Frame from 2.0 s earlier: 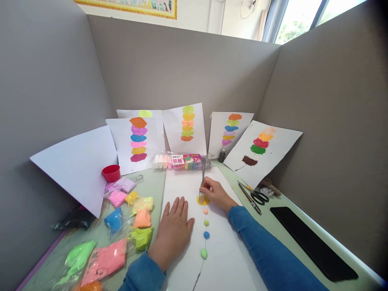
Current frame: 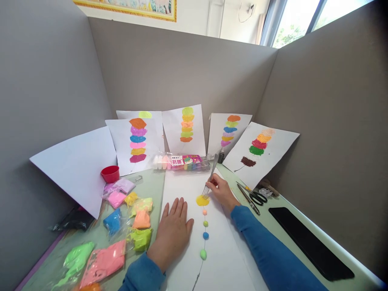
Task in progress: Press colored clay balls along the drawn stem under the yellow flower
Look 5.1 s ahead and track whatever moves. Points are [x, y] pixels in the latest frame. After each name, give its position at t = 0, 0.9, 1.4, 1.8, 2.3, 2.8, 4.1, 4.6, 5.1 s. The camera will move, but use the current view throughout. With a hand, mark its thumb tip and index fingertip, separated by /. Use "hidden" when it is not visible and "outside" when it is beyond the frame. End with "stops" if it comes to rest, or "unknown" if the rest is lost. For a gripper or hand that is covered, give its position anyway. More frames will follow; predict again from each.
metal fork: [211, 175] [204, 178] [208, 176] [206, 179] stops
right hand: [208, 184]/[210, 186] [205, 186]/[207, 188] [206, 185]/[207, 187] [204, 188]/[207, 190] [204, 189]/[207, 191] [203, 189]/[207, 191] [200, 189]/[202, 191] [202, 188]/[203, 189] [203, 187]/[204, 188]

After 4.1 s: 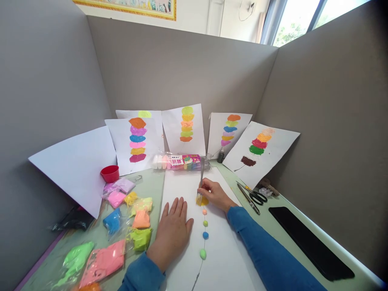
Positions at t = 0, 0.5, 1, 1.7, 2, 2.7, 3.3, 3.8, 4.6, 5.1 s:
metal fork: [201, 179] [202, 179] [203, 178] [204, 176] [207, 177] [207, 173] [209, 174] [206, 176] stops
right hand: [200, 189]/[202, 191] [202, 187]/[203, 189] [203, 187]/[204, 188] [205, 185]/[206, 187] stops

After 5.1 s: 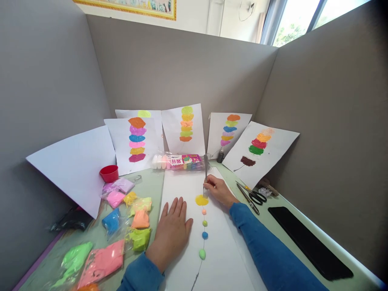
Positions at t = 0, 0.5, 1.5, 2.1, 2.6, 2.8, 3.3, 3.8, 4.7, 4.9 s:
metal fork: [206, 176] [204, 174] [208, 175] [210, 176] [205, 177] [207, 175] [212, 174] [212, 184] stops
right hand: [205, 184]/[207, 186] [205, 183]/[206, 185] [205, 183]/[207, 185] [208, 184]/[210, 186] [204, 186]/[206, 188] [206, 185]/[207, 187] [213, 185]/[214, 187] [217, 190]/[207, 191] [204, 197]/[196, 200] [205, 197]/[196, 199]

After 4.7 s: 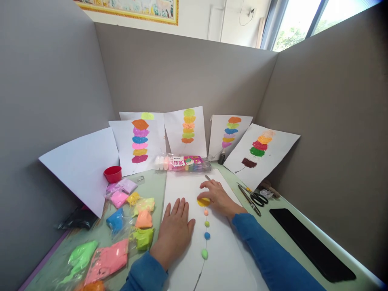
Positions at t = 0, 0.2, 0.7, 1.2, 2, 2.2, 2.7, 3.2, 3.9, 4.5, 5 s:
metal fork: [213, 185] [213, 185] [213, 185] [213, 185] [216, 188] [224, 176] [207, 174] [206, 179] stops
right hand: [206, 198]/[198, 201] [207, 197]/[198, 200] [221, 197]/[210, 201] [224, 209]/[213, 212] [223, 200]/[227, 199] [224, 183]/[228, 186] [207, 186]/[206, 188] [206, 192]/[205, 193] stops

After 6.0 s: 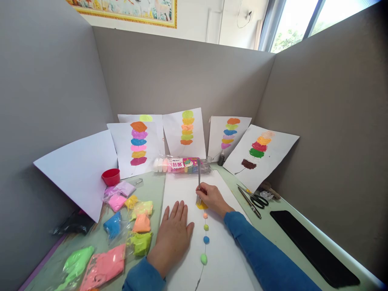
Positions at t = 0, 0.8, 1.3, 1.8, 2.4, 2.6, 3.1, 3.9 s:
metal fork: [199, 182] [208, 177] [208, 178] [206, 179] [204, 178] [206, 178] [202, 180] [207, 177]
right hand: [200, 191]/[199, 193] [206, 186]/[205, 188] [206, 186]/[205, 188] [205, 188]/[203, 189] [204, 187]/[203, 189] [205, 187]/[203, 189] [203, 188]/[202, 190] [207, 185]/[207, 188]

